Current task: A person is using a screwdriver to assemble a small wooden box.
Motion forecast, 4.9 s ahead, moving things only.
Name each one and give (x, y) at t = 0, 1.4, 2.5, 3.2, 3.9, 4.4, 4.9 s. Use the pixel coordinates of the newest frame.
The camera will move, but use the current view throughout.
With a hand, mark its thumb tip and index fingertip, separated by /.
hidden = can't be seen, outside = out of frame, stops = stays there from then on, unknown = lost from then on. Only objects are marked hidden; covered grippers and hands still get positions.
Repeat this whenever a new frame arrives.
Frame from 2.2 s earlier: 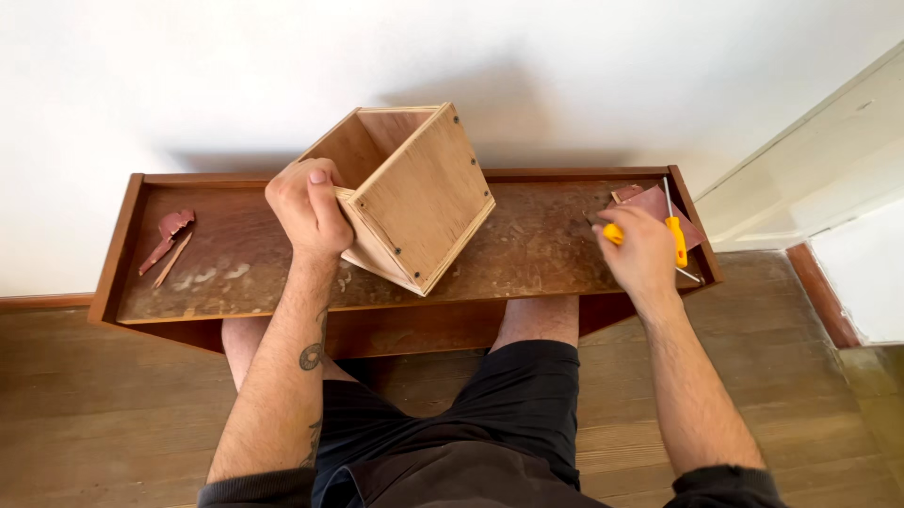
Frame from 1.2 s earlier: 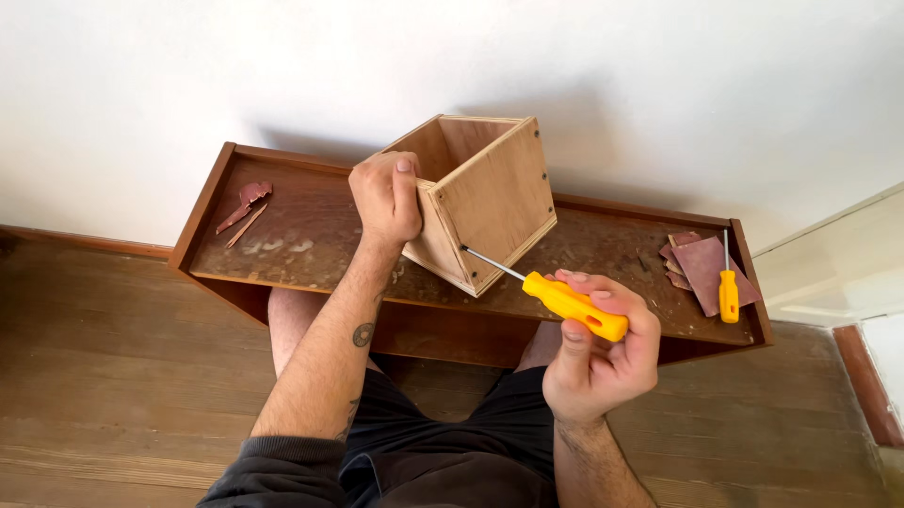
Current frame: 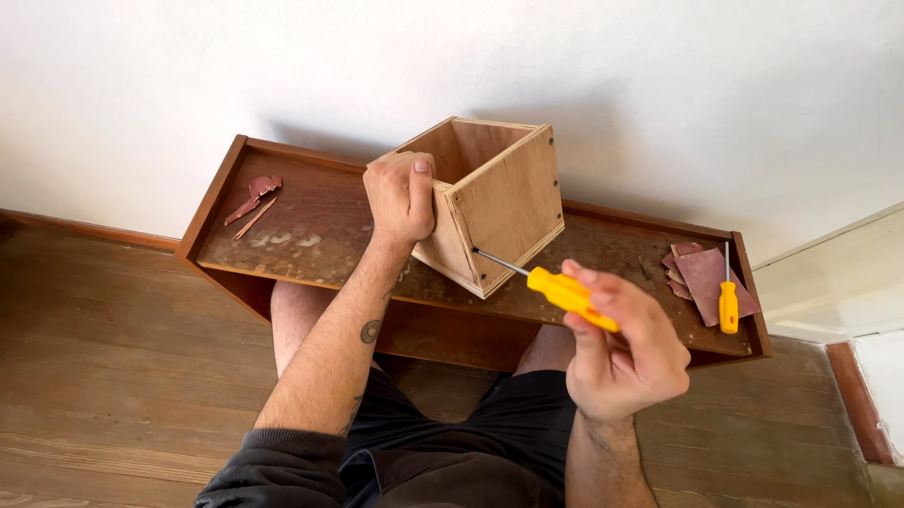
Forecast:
right hand: (586, 303)/(603, 284) (596, 290)/(625, 294) (610, 307)/(624, 298) (610, 306)/(618, 302) (613, 302)/(633, 281) (594, 316)/(617, 291) (614, 307)/(622, 277)

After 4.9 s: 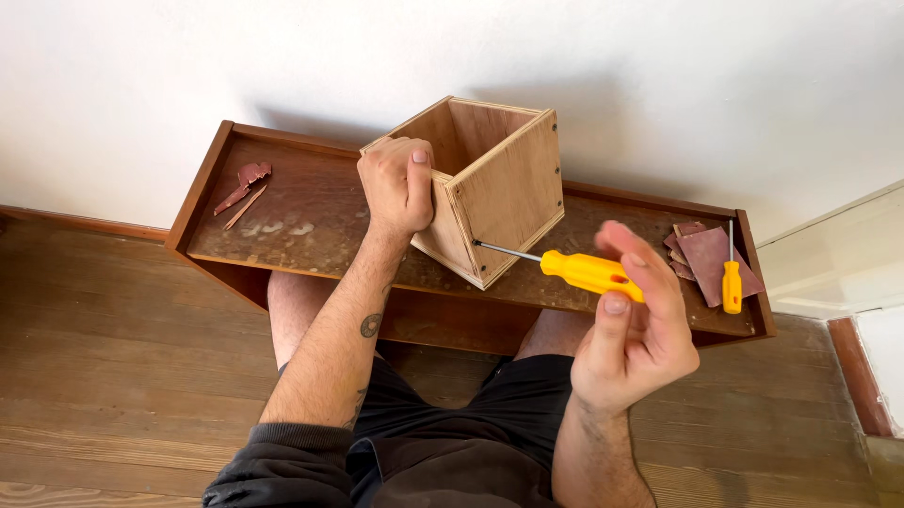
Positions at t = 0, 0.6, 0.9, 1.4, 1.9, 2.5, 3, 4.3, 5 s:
small dark screw: (477, 243) (467, 226) (468, 225) (469, 229) (466, 225) (470, 230) (465, 229) (473, 235) (471, 234)
left hand: (417, 148)/(412, 182) (401, 136)/(401, 173) (400, 137)/(397, 172) (404, 138)/(401, 174) (401, 135)/(400, 172) (406, 139)/(405, 176) (401, 135)/(410, 173) (416, 143)/(420, 178) (412, 140)/(415, 178)
right hand: (613, 293)/(621, 262) (606, 309)/(650, 263) (582, 309)/(614, 263) (595, 294)/(619, 267) (605, 286)/(623, 271) (631, 281)/(648, 236) (657, 269)/(627, 313) (676, 287)/(627, 250) (649, 293)/(619, 279)

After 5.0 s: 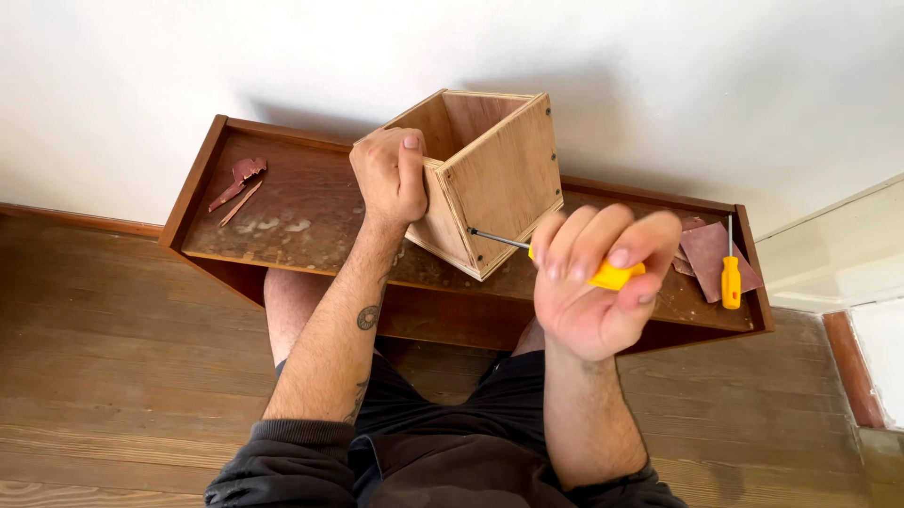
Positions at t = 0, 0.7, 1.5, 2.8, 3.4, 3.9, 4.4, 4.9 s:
large yellow-handled screwdriver: (568, 261) (573, 250) (575, 255) (548, 267) (561, 246) (572, 254) (575, 268) (569, 264)
left hand: (410, 134)/(413, 173) (403, 131)/(410, 170) (408, 132)/(413, 172) (395, 123)/(403, 163) (398, 128)/(397, 168) stops
right hand: (653, 291)/(622, 276) (652, 266)/(625, 286) (683, 257)/(643, 301) (638, 297)/(597, 282) (668, 285)/(624, 265) (666, 254)/(637, 265) (697, 270)/(648, 283) (655, 278)/(628, 281)

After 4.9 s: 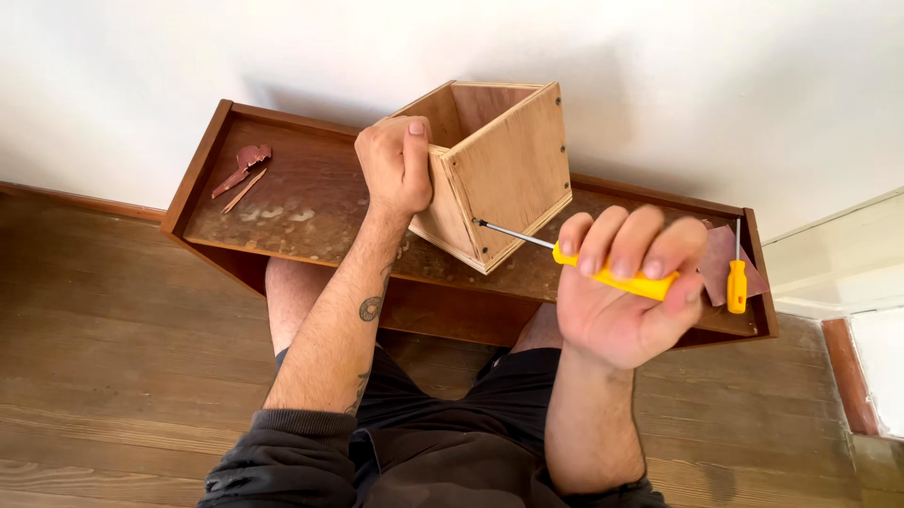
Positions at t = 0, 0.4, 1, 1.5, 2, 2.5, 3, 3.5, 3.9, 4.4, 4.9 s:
right hand: (673, 280)/(643, 282) (710, 246)/(657, 301) (704, 289)/(644, 287) (656, 304)/(632, 291) (709, 270)/(649, 309) (699, 293)/(667, 279) (663, 287)/(630, 278) (702, 261)/(660, 282) (664, 264)/(652, 265) (718, 243)/(662, 278) (687, 287)/(625, 274)

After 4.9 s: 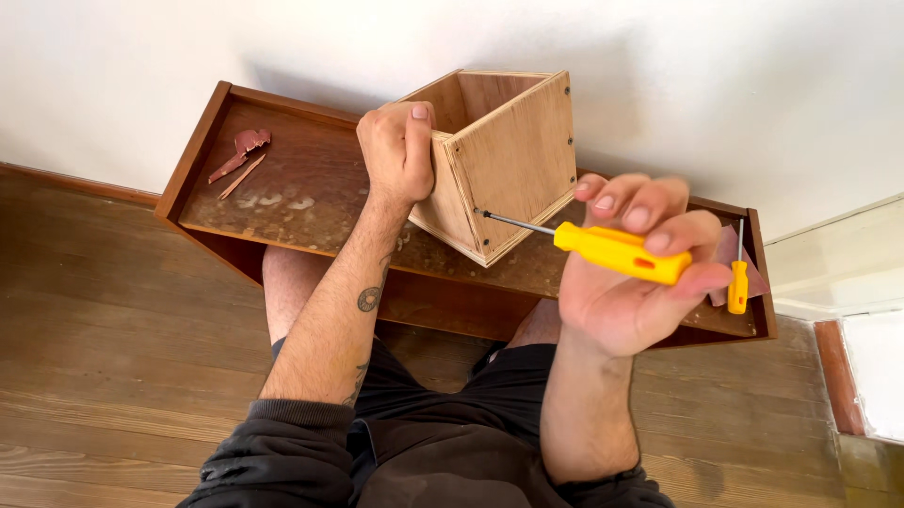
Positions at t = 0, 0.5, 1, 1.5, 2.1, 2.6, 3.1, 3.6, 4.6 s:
large yellow-handled screwdriver: (588, 244) (596, 260) (581, 269) (601, 242) (604, 252) (602, 269) (598, 273) (606, 263) (611, 263)
right hand: (702, 287)/(637, 272) (726, 271)/(648, 304) (722, 306)/(636, 302) (711, 262)/(668, 246) (725, 302)/(669, 264) (662, 320)/(705, 303) (636, 311)/(698, 304) (655, 294)/(707, 276) (667, 303)/(736, 284)

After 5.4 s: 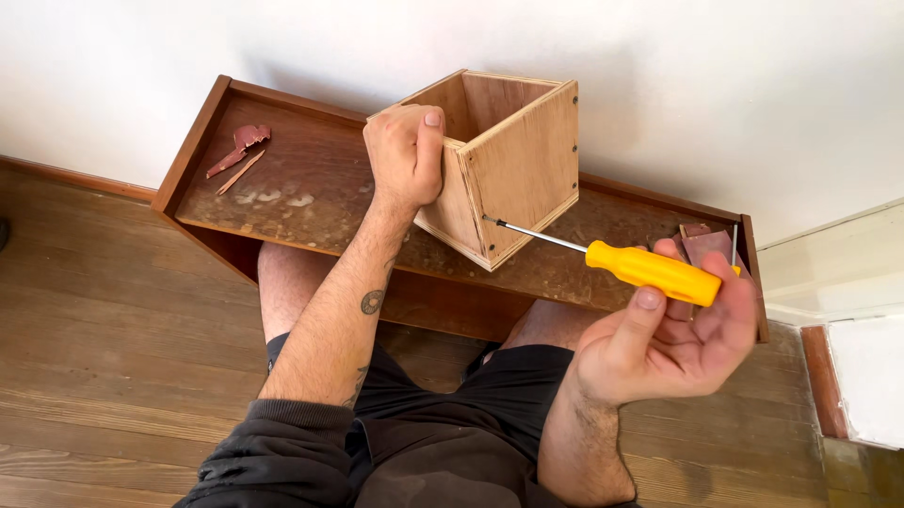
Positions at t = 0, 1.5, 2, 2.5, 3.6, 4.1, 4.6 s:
large yellow-handled screwdriver: (619, 262) (657, 306) (534, 252) (532, 252) (706, 279) (665, 272) (601, 315)
left hand: (430, 113)/(414, 148) (435, 113)/(416, 151) (435, 114)/(432, 156) (435, 114)/(430, 156) (426, 112)/(429, 153) (426, 113)/(430, 153) (422, 109)/(422, 149)
right hand: (654, 294)/(727, 292) (695, 299)/(819, 309) (496, 223)/(502, 245) (503, 226)/(500, 229) (677, 274)/(683, 265) (654, 282)/(644, 255) (629, 338)/(652, 321)

